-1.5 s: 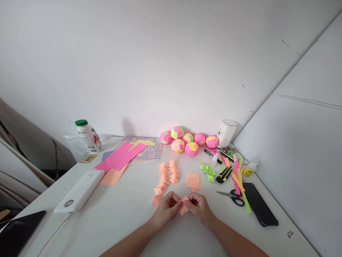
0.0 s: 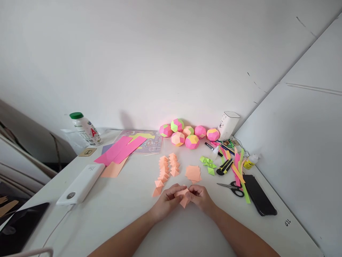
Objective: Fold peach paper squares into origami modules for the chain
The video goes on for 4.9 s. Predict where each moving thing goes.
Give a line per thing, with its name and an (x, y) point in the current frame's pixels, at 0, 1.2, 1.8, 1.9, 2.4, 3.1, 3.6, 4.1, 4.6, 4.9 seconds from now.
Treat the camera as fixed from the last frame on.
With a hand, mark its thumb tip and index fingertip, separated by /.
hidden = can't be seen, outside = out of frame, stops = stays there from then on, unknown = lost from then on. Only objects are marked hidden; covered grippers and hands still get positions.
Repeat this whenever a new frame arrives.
left hand: (183, 195)/(188, 187) (184, 195)/(187, 187) (185, 196)/(187, 190) (185, 196)/(187, 190) (184, 193)/(187, 193) (187, 195)/(192, 192) (185, 195)/(191, 191) (186, 194)/(191, 196) stops
right hand: (186, 192)/(190, 199) (187, 192)/(189, 197) (186, 195)/(195, 200) (186, 195)/(194, 200) (186, 192)/(187, 199) (186, 194)/(190, 199) (187, 192)/(189, 191) (187, 193)/(187, 193) stops

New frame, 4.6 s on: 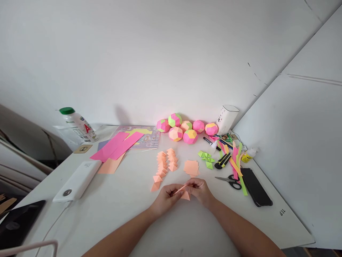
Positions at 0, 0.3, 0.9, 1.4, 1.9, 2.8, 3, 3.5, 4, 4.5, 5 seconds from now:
left hand: (184, 190)/(188, 192) (184, 190)/(188, 190) (183, 188)/(182, 194) (183, 188)/(179, 195) (182, 186)/(182, 186) (181, 184)/(178, 190) (178, 183)/(176, 189) (183, 189)/(179, 192) (182, 189)/(179, 193) (180, 187)/(176, 192) (178, 181)/(176, 188)
right hand: (185, 188)/(185, 187) (186, 188)/(185, 187) (186, 186)/(186, 188) (185, 185)/(185, 189) (184, 187)/(180, 188) (184, 189)/(181, 193) (184, 188)/(182, 191) (183, 190)/(181, 194) (184, 191)/(185, 195) (188, 190)/(189, 194) (187, 184)/(189, 186)

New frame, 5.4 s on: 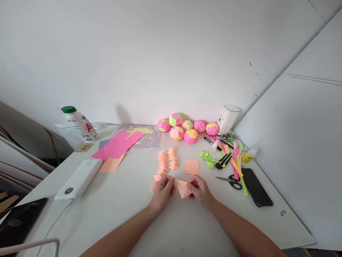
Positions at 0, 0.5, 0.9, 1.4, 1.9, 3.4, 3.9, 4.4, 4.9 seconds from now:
left hand: (175, 177)/(173, 186) (177, 180)/(175, 178) (179, 184)/(176, 181) (180, 186)/(182, 182) (181, 187)/(182, 178) (183, 188)/(183, 193) (184, 189)/(183, 194) (183, 186)/(183, 191) (182, 185)/(183, 191)
right hand: (186, 184)/(190, 186) (185, 185)/(186, 187) (185, 186)/(184, 180) (183, 189)/(182, 182) (185, 187)/(187, 189) (186, 185)/(188, 188) (185, 187)/(185, 188) stops

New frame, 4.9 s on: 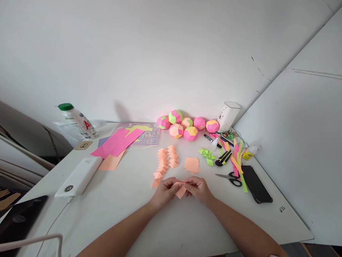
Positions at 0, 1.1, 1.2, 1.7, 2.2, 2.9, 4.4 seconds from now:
left hand: (181, 183)/(183, 188) (178, 180)/(177, 184) (181, 184)/(179, 188) (179, 183)/(175, 190) (179, 178)/(184, 180) stops
right hand: (184, 184)/(183, 185) (185, 184)/(184, 184) (184, 186)/(183, 186) (188, 184)/(190, 185) (187, 180)/(186, 179) (187, 180)/(186, 178) (184, 184)/(182, 183)

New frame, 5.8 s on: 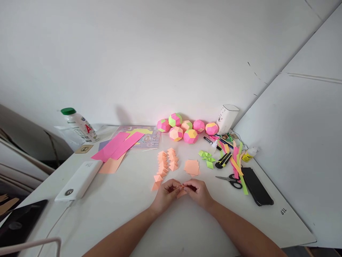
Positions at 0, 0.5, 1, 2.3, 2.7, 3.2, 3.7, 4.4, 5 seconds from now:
peach origami paper square: (182, 191) (182, 191) (182, 192) (181, 195) (183, 194) (182, 196) (182, 183) (182, 191) (182, 190)
left hand: (183, 187)/(182, 191) (183, 187)/(183, 189) (183, 188)/(185, 189) (183, 190)/(180, 197) (183, 188)/(172, 196) (183, 187)/(175, 197) (181, 183)/(179, 190) (183, 188)/(184, 185) (183, 188)/(184, 184)
right hand: (184, 188)/(182, 188) (184, 188)/(182, 187) (184, 187)/(183, 187) (185, 193)/(187, 196) (185, 189)/(189, 193) (186, 187)/(188, 195) (187, 184)/(188, 188) (185, 186)/(184, 186) (184, 187)/(183, 186)

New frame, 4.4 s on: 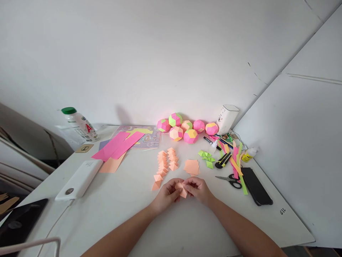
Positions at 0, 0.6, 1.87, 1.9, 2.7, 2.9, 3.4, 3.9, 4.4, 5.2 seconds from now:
peach origami paper square: (182, 190) (182, 189) (179, 188) (179, 188) (180, 188) (180, 188) (181, 191) (182, 191) (183, 182) (179, 182)
left hand: (183, 187)/(184, 184) (183, 187)/(184, 183) (183, 187)/(180, 190) (183, 188)/(180, 190) (183, 189)/(181, 194) (183, 188)/(181, 193) (182, 187)/(176, 192) (183, 188)/(178, 193) (176, 178)/(173, 193) (177, 179)/(176, 191)

